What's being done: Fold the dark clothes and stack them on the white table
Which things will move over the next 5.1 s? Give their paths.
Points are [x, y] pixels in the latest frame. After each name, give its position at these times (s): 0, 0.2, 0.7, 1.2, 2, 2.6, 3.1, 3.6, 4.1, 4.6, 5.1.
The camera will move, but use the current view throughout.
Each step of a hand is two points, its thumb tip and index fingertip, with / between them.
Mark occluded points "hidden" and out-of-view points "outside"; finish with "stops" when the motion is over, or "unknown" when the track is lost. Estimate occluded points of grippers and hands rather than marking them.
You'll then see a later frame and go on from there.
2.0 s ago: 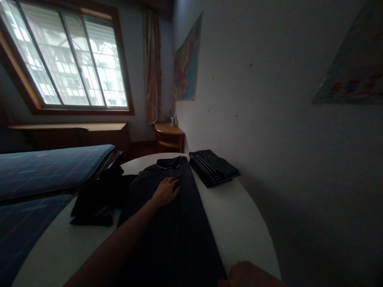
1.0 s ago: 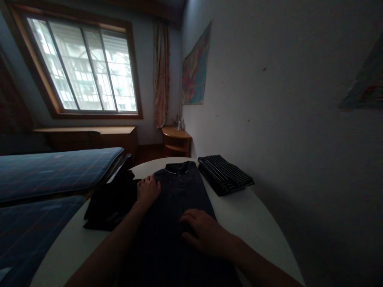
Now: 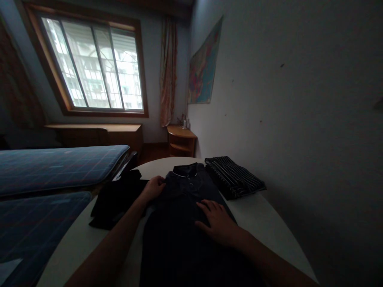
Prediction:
navy polo shirt: [186, 222] [187, 220] [187, 217] [185, 216] [181, 211] [187, 217] [187, 219] [185, 215] [182, 213] [182, 211] [180, 210]
left hand: [164, 184]/[165, 182] [172, 185]/[174, 182] [172, 191]/[174, 185] [151, 170]/[151, 163] [146, 183]/[152, 176] [147, 178]/[150, 171] [147, 177]/[150, 170] [146, 176]/[152, 165] [151, 188]/[159, 177] [160, 203]/[172, 199] [159, 198]/[170, 195]
right hand: [196, 223]/[197, 204] [187, 194]/[185, 184] [182, 187]/[177, 182] [178, 188]/[176, 177] [170, 178]/[174, 173] outside/[144, 281] unknown

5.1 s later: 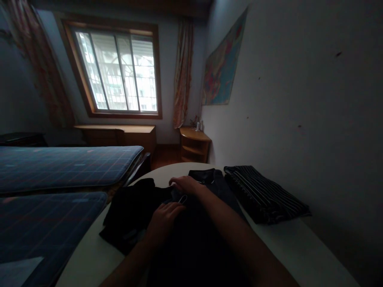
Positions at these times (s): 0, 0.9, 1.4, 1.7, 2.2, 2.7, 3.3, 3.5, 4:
left hand: [174, 213]/[186, 210] [165, 210]/[177, 196] [177, 208]/[179, 197] [166, 209]/[173, 198] [160, 212]/[168, 204] [163, 214]/[171, 203] [165, 215]/[178, 202] [167, 214]/[179, 204] [163, 207]/[168, 202]

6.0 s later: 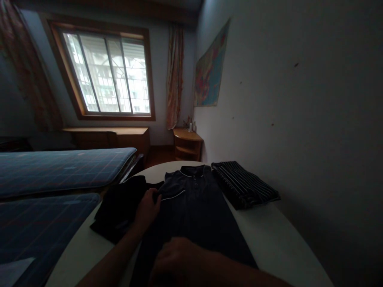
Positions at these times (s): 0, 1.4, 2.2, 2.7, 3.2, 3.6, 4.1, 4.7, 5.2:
navy polo shirt: [193, 219] [183, 210] [188, 214] [195, 215] [198, 218] [200, 223] [201, 225] [205, 228] [204, 228]
left hand: [159, 195]/[158, 192] [160, 197]/[162, 191] [168, 210]/[182, 204] [167, 213]/[179, 205] [171, 231]/[178, 218] [178, 227]/[183, 226] [166, 257]/[179, 266] outside outside
right hand: outside [168, 175]/[165, 171] [170, 180]/[170, 176] [185, 170]/[181, 170] [185, 184]/[189, 173] [187, 195]/[185, 185] [193, 197]/[188, 189] [197, 193]/[195, 190] [197, 193]/[195, 190]

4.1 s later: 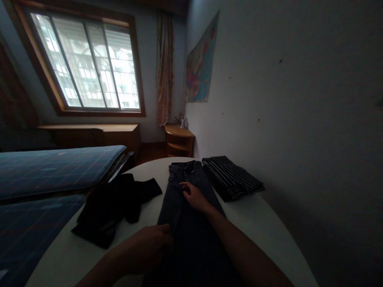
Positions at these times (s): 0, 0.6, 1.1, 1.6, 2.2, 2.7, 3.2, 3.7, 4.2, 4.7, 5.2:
navy polo shirt: [191, 219] [194, 221] [194, 222] [195, 223] [195, 224] [194, 221] [191, 213] [188, 207] [188, 206] [190, 213] [190, 213]
left hand: [156, 253]/[169, 260] outside outside outside outside outside/[224, 277] [200, 268]/[207, 245] [200, 260]/[208, 246] [200, 259]/[208, 246] [198, 258]/[208, 246] [196, 269]/[209, 250]
right hand: [184, 192]/[179, 185] [188, 188]/[185, 185] [188, 188]/[186, 186] [190, 186]/[188, 183] [189, 186]/[187, 183] [186, 188]/[185, 184] [174, 170]/[179, 165] [174, 160]/[175, 160] [170, 167]/[169, 164] [161, 175]/[164, 169] [198, 198]/[190, 192]

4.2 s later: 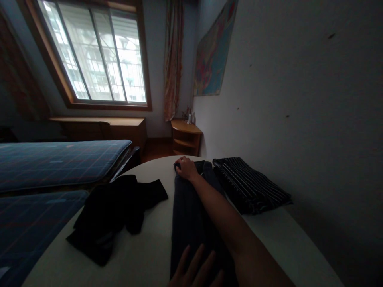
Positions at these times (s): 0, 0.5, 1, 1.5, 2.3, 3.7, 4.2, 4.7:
navy polo shirt: [197, 217] [200, 226] [200, 226] [200, 226] [196, 228] [197, 239] [194, 227] [191, 223]
left hand: outside/[223, 273] [210, 285]/[223, 272] outside/[224, 279] outside unknown
right hand: [177, 168]/[175, 164] [167, 176]/[170, 169] [209, 209]/[200, 201] [217, 260]/[208, 226] [201, 197]/[198, 196] [192, 203]/[189, 199] [204, 177]/[205, 172] [171, 173]/[173, 170]

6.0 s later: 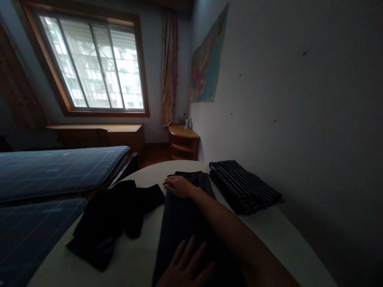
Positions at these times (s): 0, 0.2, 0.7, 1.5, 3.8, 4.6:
navy polo shirt: [189, 225] [189, 225] [193, 233] [190, 220] [198, 259] [193, 218]
left hand: [202, 280]/[214, 264] [203, 285]/[216, 263] outside/[217, 262] outside/[216, 285] outside [175, 176]/[177, 176]
right hand: [166, 187]/[162, 185] [166, 194]/[165, 187] [182, 206]/[185, 193] [185, 185]/[185, 178] outside [211, 179]/[203, 174]

